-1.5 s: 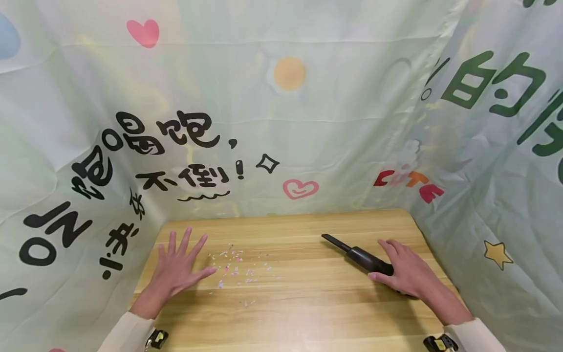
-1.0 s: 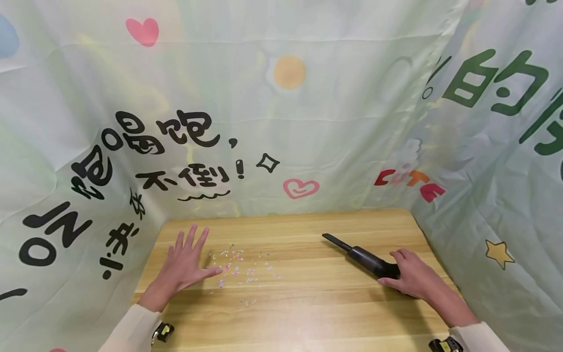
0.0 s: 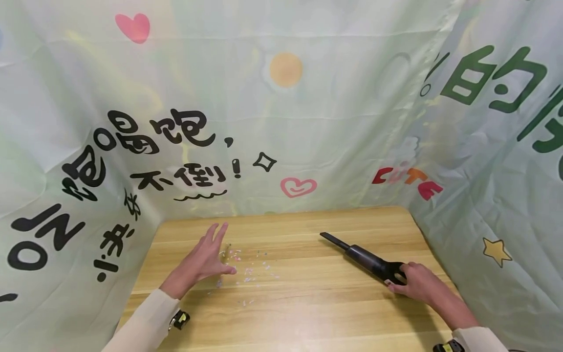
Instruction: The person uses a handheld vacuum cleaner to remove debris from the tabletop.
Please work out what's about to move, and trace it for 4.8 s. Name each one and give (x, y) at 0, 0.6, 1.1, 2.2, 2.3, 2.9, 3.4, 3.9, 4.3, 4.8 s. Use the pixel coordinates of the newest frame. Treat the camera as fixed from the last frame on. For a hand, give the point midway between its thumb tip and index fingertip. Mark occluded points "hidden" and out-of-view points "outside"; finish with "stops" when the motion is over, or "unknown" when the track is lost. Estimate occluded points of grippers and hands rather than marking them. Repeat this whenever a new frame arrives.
black handheld vacuum cleaner: (369, 261) (369, 261) (371, 261) (373, 258) (372, 257) (367, 258) (358, 260) (353, 264) (348, 268) (344, 271)
left hand: (236, 248) (250, 250) (262, 253) (292, 255) (295, 255) (308, 253) (313, 252) (318, 253) (318, 258) (313, 266)
right hand: (402, 282) (396, 287) (395, 287) (397, 281) (396, 280) (389, 278) (383, 280) (379, 283) (377, 284) (374, 283)

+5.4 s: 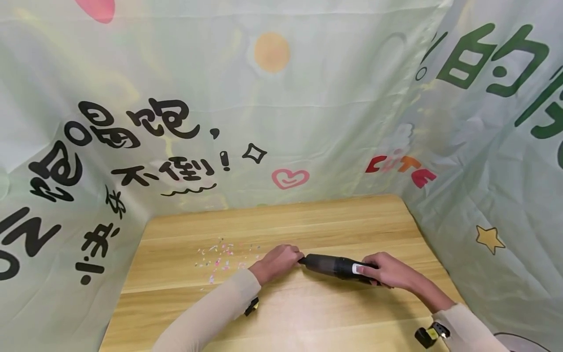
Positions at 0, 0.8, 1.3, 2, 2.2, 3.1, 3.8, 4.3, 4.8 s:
black handheld vacuum cleaner: (338, 267) (334, 268) (331, 268) (330, 269) (329, 269) (324, 263) (321, 254) (318, 250) (316, 244)
left hand: (306, 265) (303, 271) (300, 271) (300, 271) (299, 271) (294, 268) (292, 261) (291, 254) (289, 250)
right hand: (365, 275) (360, 273) (357, 274) (356, 274) (356, 274) (349, 267) (345, 256) (342, 251) (339, 245)

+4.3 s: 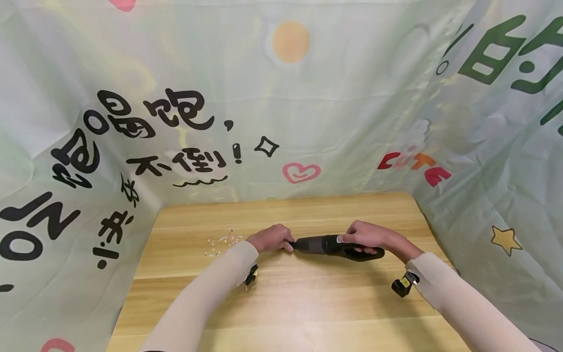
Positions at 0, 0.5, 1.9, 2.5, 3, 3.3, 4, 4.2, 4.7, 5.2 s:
black handheld vacuum cleaner: (327, 245) (326, 240) (318, 233) (313, 232) (314, 231) (316, 232) (318, 234) (319, 235) (321, 237) (326, 241)
left hand: (300, 248) (298, 245) (291, 240) (286, 239) (287, 241) (288, 243) (291, 246) (292, 247) (294, 251) (297, 255)
right hand: (352, 247) (349, 241) (340, 232) (334, 231) (336, 229) (337, 230) (340, 231) (341, 231) (344, 233) (349, 236)

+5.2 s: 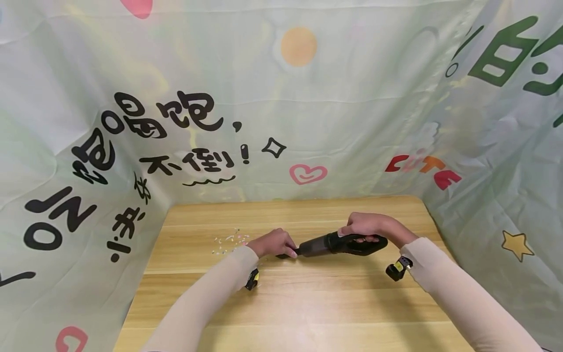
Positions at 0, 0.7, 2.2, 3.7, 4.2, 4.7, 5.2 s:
black handheld vacuum cleaner: (331, 242) (336, 247) (326, 247) (319, 235) (318, 234) (315, 233) (311, 232)
left hand: (302, 256) (305, 261) (292, 261) (288, 248) (286, 246) (284, 246) (283, 242)
right hand: (354, 237) (360, 243) (349, 244) (341, 233) (338, 232) (336, 231) (331, 228)

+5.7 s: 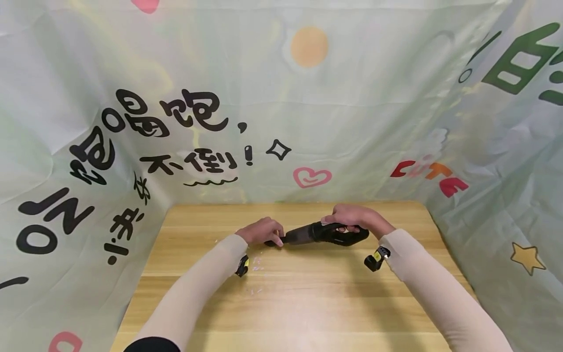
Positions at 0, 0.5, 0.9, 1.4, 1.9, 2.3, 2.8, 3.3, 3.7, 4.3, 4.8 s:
black handheld vacuum cleaner: (315, 231) (313, 226) (309, 222) (304, 219) (300, 221) (299, 223) (300, 226) (302, 229) (302, 231) (304, 232) (305, 234)
left hand: (288, 244) (288, 236) (285, 232) (281, 229) (276, 233) (275, 236) (276, 240) (277, 244) (278, 247) (278, 249) (279, 252)
right hand: (336, 226) (333, 221) (327, 217) (321, 213) (317, 215) (316, 216) (316, 219) (319, 222) (319, 225) stops

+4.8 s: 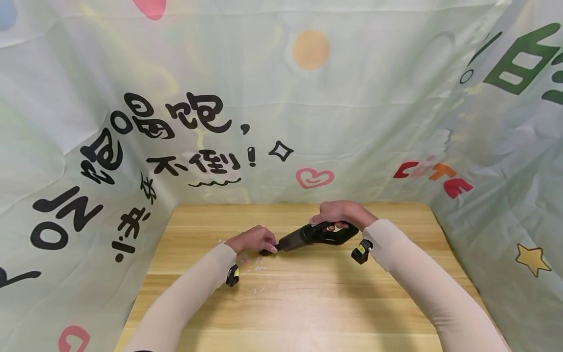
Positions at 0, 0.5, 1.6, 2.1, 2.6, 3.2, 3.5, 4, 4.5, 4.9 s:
black handheld vacuum cleaner: (307, 235) (309, 236) (308, 241) (307, 242) (306, 242) (306, 245) (306, 246) (312, 246) (317, 251) (317, 255)
left hand: (281, 252) (281, 254) (280, 260) (279, 262) (279, 264) (278, 265) (278, 267) (284, 268) (286, 272) (285, 276)
right hand: (324, 227) (325, 229) (325, 235) (323, 236) (322, 237) (324, 239) (324, 240) (329, 240) (335, 244) (335, 248)

